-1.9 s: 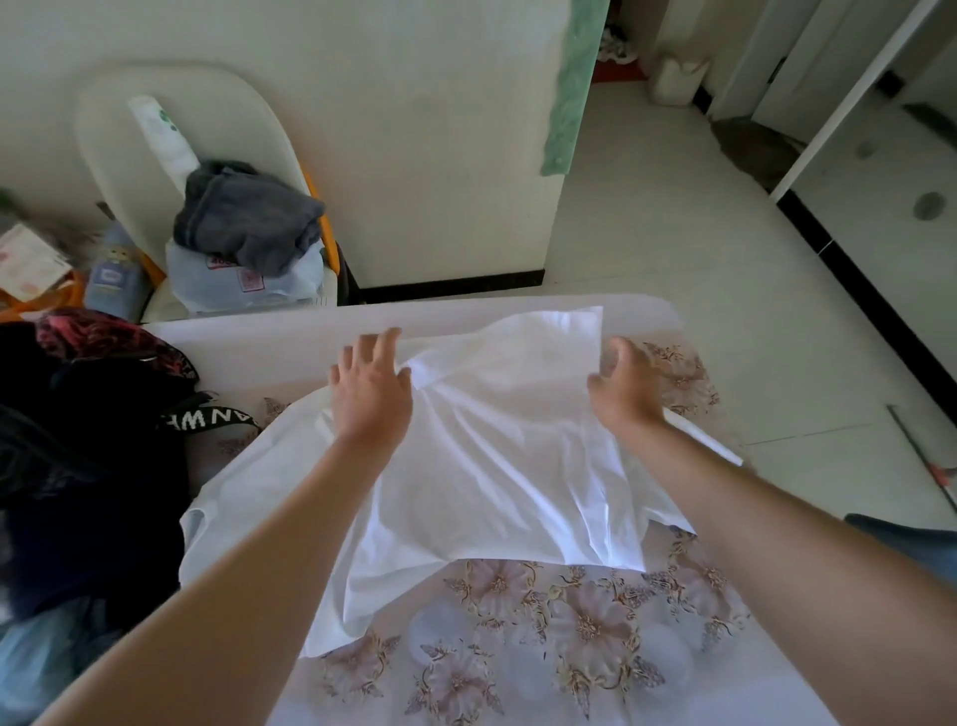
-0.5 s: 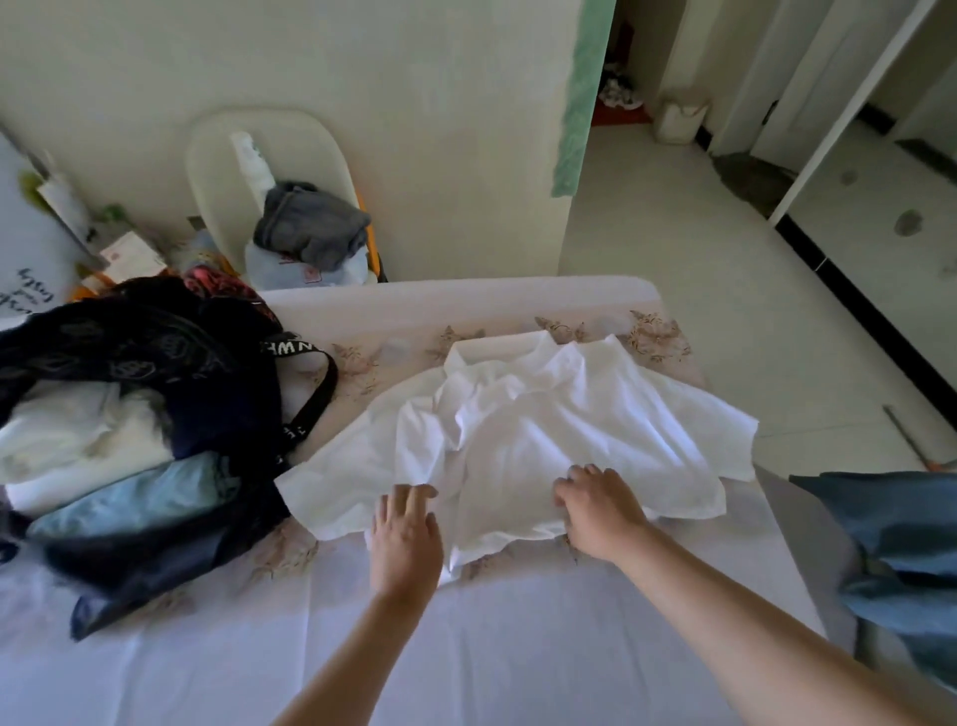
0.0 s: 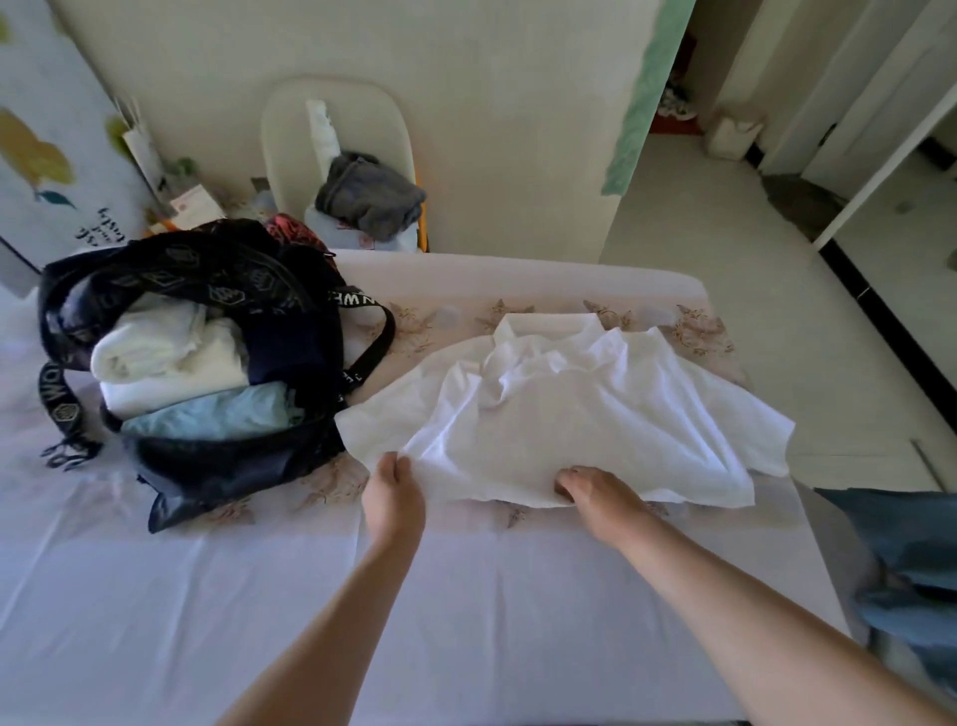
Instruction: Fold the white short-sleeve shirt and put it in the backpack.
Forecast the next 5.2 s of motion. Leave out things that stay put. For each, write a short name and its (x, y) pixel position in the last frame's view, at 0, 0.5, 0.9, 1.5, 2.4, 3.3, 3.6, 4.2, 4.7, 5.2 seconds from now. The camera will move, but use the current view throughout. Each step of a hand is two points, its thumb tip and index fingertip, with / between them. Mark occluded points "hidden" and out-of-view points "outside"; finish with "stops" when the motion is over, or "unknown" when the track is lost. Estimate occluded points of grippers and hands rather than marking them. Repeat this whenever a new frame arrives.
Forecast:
white short-sleeve shirt: (561, 416) (550, 462) (547, 465) (545, 460) (536, 458) (546, 452) (544, 451) (528, 458) (544, 475) (542, 477)
left hand: (394, 465)/(405, 475) (431, 443)/(459, 424) (445, 397)/(436, 401) (442, 384)/(462, 389) (446, 406)/(454, 381) (350, 485)/(360, 496) (369, 507)/(365, 510) (468, 553)/(483, 540) (482, 574)/(491, 573) (634, 476)/(640, 468)
right hand: (590, 497)/(569, 495) (553, 423)/(535, 426) (542, 383)/(519, 357) (552, 386)/(544, 380) (536, 394)/(528, 378) (490, 507)/(479, 464) (494, 517)/(488, 473) (696, 527)/(701, 496) (716, 554)/(707, 519) (755, 488)/(741, 463)

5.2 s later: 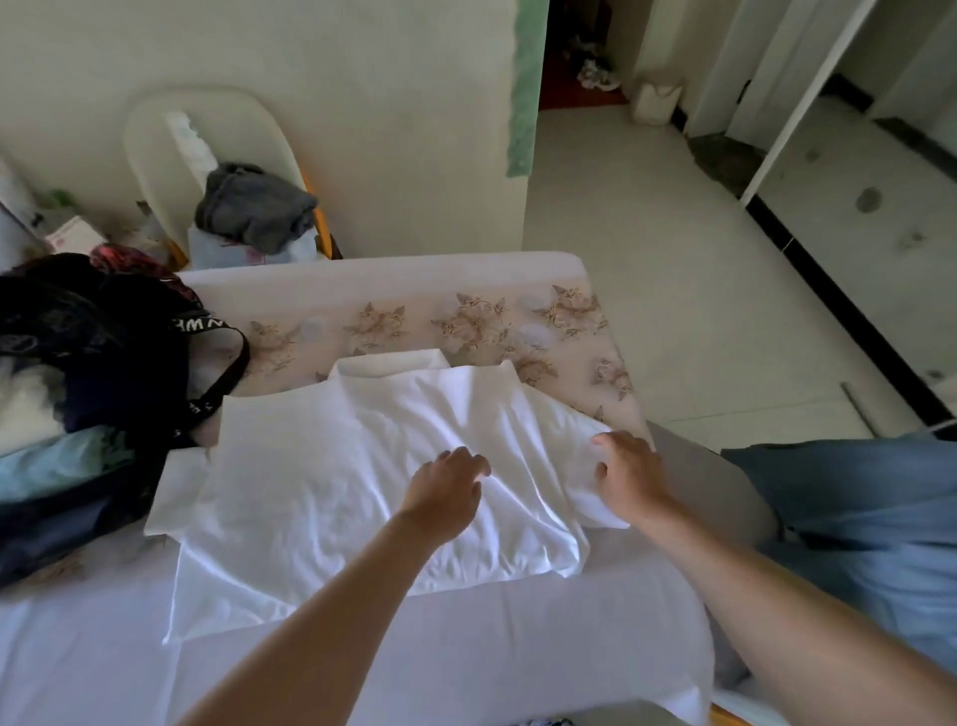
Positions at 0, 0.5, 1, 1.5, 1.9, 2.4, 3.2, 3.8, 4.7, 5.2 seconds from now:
white short-sleeve shirt: (386, 486) (396, 472) (395, 473) (392, 466) (392, 469) (408, 455) (371, 474) (374, 468) (318, 481) (337, 478)
left hand: (474, 474)/(486, 463) (478, 371)/(483, 376) (484, 359)/(479, 365) (543, 380)/(550, 361) (558, 435)/(569, 400) (561, 399)/(588, 409) (507, 428)/(543, 420) (481, 406)/(502, 412) (360, 468)/(368, 432) (414, 465)/(425, 426)
right hand: (606, 468)/(596, 444) (533, 449)/(547, 456) (532, 443)/(530, 448) (568, 453)/(570, 435) (618, 454)/(632, 451) (615, 475)/(629, 472) (547, 511)/(564, 490) (531, 483)/(549, 476) (465, 549)/(456, 498) (479, 573)/(489, 585)

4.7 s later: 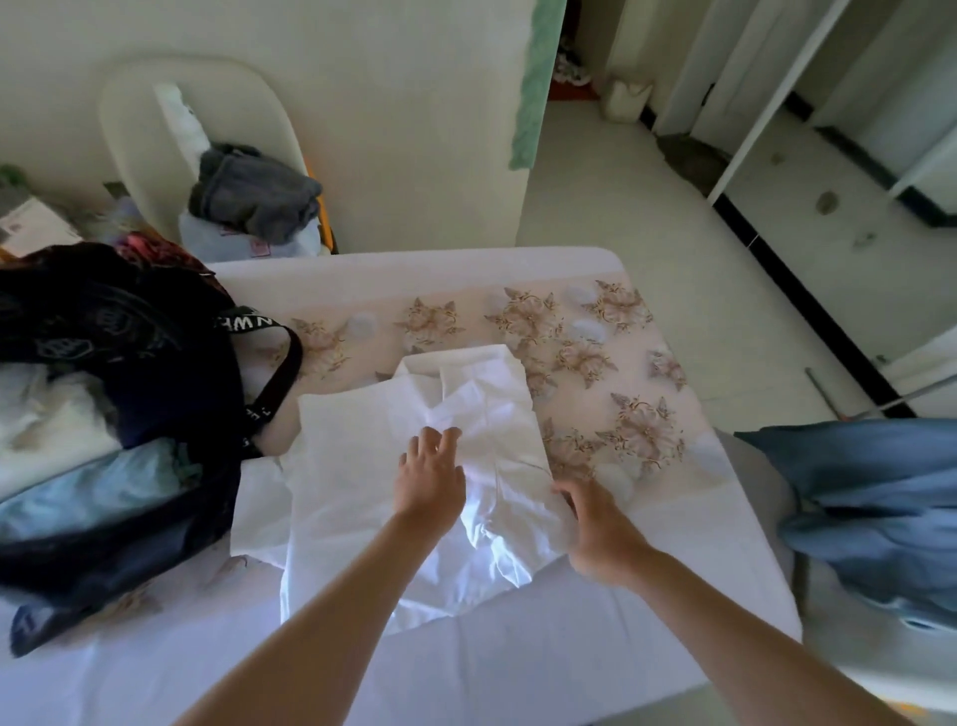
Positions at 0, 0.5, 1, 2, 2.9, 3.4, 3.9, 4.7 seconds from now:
white short-sleeve shirt: (411, 486) (429, 483) (420, 495) (439, 507) (397, 521) (447, 504) (456, 504) (461, 503)
left hand: (454, 470)/(456, 433) (503, 464)/(505, 425) (488, 505)/(464, 481) (359, 528)/(356, 500) (270, 542)/(250, 559) (342, 552)/(345, 546) (350, 580)/(367, 564) (383, 554)/(358, 555)
right hand: (575, 545)/(555, 495) (590, 568)/(609, 578) (535, 571)/(538, 529) (445, 488)/(435, 479) (289, 459)/(268, 478) (400, 467)/(380, 469) (387, 474)/(382, 477) (440, 429)/(403, 431)

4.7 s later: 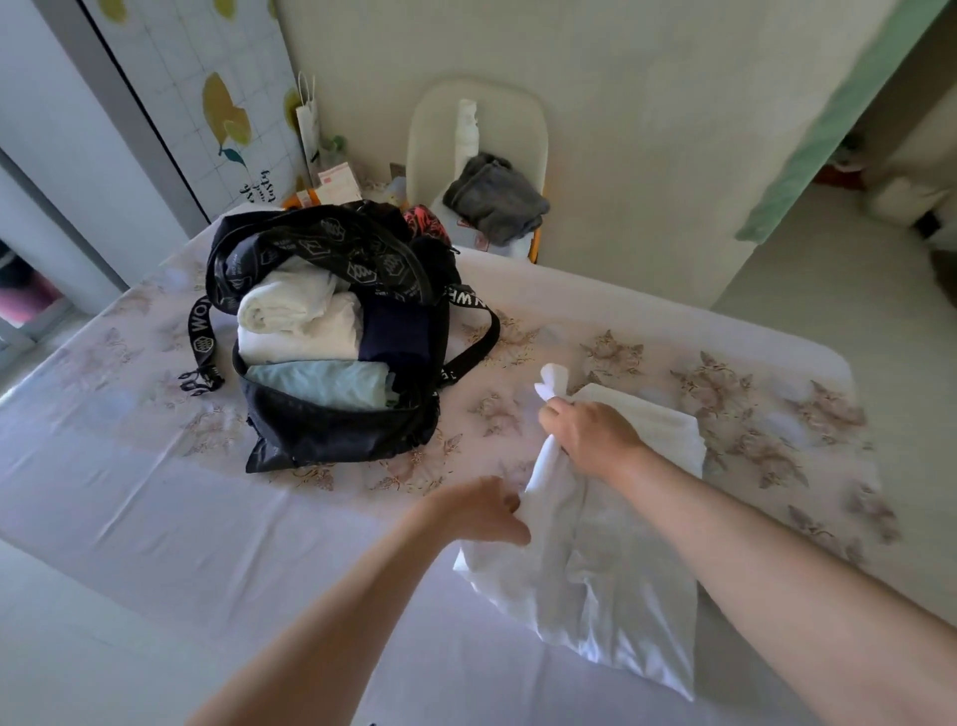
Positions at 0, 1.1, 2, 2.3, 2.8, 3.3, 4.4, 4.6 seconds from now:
white short-sleeve shirt: (606, 531) (638, 531) (628, 530) (626, 530) (623, 525) (629, 528) (622, 497) (624, 497)
left hand: (523, 537)/(503, 527) (562, 597)/(583, 599) (610, 478)/(617, 432) (605, 463)/(604, 413) (574, 624)/(586, 546) (568, 607)/(594, 602) (598, 574)/(617, 508) (577, 536)/(569, 479)
right hand: (604, 455)/(571, 441) (639, 581)/(644, 547) (613, 551)/(636, 457) (614, 503)/(636, 447) (624, 602)/(630, 551) (621, 691)/(625, 612) (663, 529)/(690, 497) (683, 547)/(705, 532)

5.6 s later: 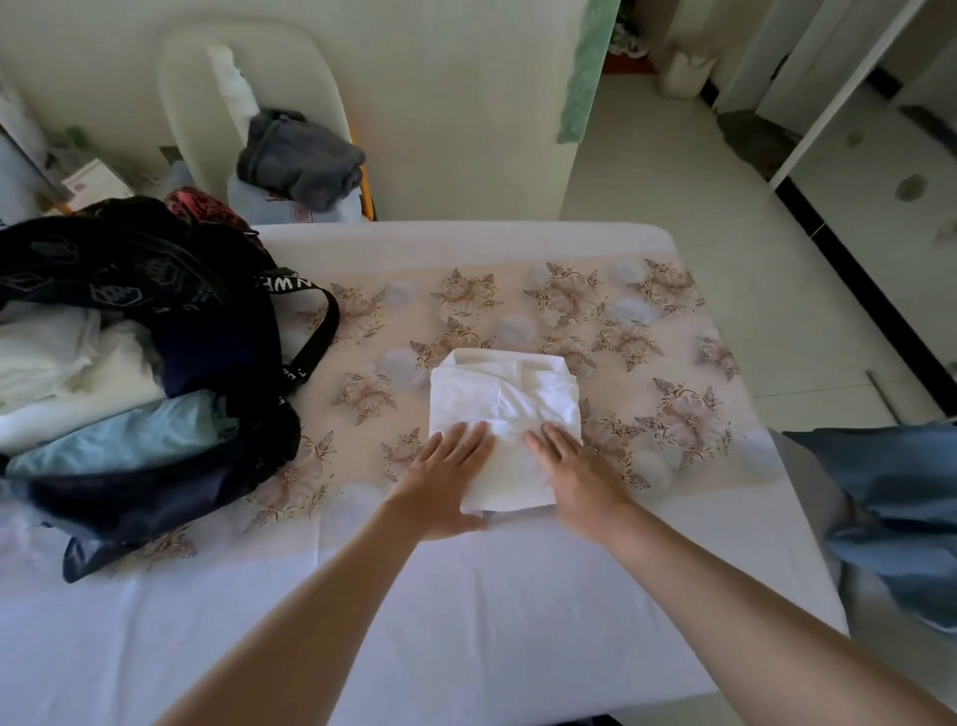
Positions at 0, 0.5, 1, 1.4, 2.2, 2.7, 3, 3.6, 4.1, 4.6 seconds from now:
white short-sleeve shirt: (505, 428) (518, 427) (522, 427) (505, 432) (417, 505) (421, 501) (322, 442) (128, 382) (110, 369) (108, 343)
black backpack: (142, 377) (142, 377) (142, 377) (142, 377) (142, 377) (142, 377) (142, 377) (135, 393) (128, 393) (115, 384)
left hand: (489, 514)/(489, 431) (449, 396)/(440, 374) (503, 410)/(488, 369) (492, 409)/(452, 399) (425, 540)/(415, 441) (399, 508)/(414, 455) (318, 432)/(318, 389) (11, 291)/(41, 241) (20, 192)/(43, 206) (20, 188)/(43, 188)
right hand: (564, 487)/(535, 429) (577, 410)/(575, 405) (539, 417)/(544, 388) (537, 428)/(540, 395) (438, 513)/(424, 470) (444, 505)/(438, 467) (334, 447)/(311, 381) (138, 354)/(165, 309) (142, 327)/(118, 292) (144, 292)/(173, 273)

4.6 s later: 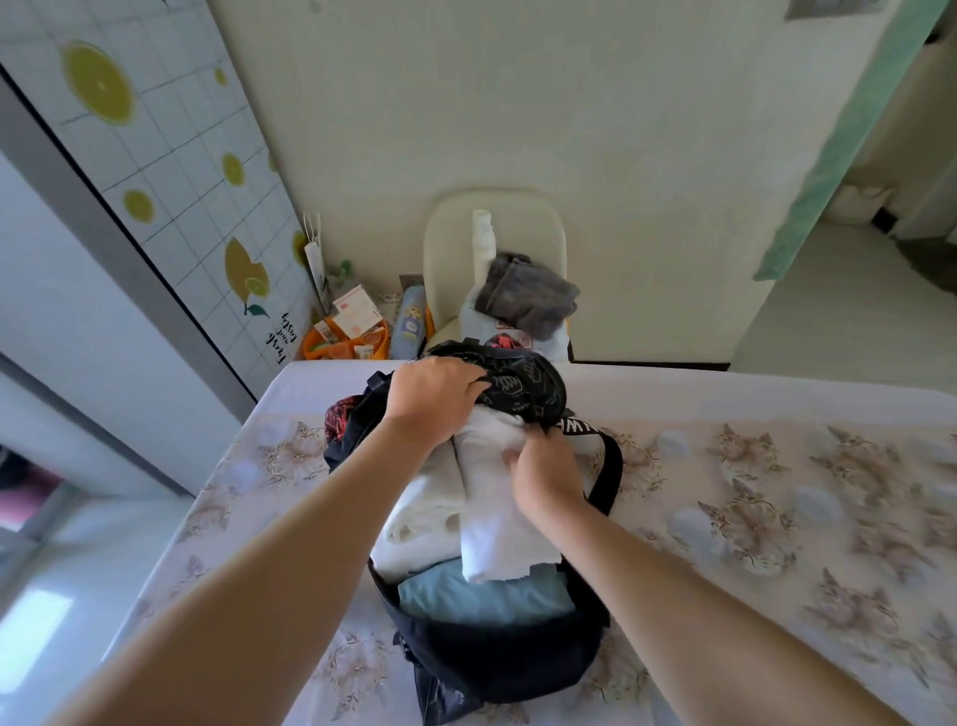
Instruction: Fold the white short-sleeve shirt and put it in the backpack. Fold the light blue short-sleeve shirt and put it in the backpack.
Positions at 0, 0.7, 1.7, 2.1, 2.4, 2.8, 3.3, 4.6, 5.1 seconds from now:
white short-sleeve shirt: (501, 497) (497, 493) (485, 464) (519, 478) stops
black backpack: (471, 524) (475, 526) (469, 521) (466, 519) (479, 482) stops
left hand: (484, 371)/(482, 366) (489, 387)/(487, 392) (485, 390)/(491, 379) (578, 411)/(580, 408) (850, 496)/(843, 494) outside outside outside (849, 444)/(849, 447)
right hand: (513, 446)/(527, 428) (466, 523)/(479, 449) (468, 485)/(478, 422) (586, 472)/(581, 463) (899, 564)/(872, 569) outside outside outside outside

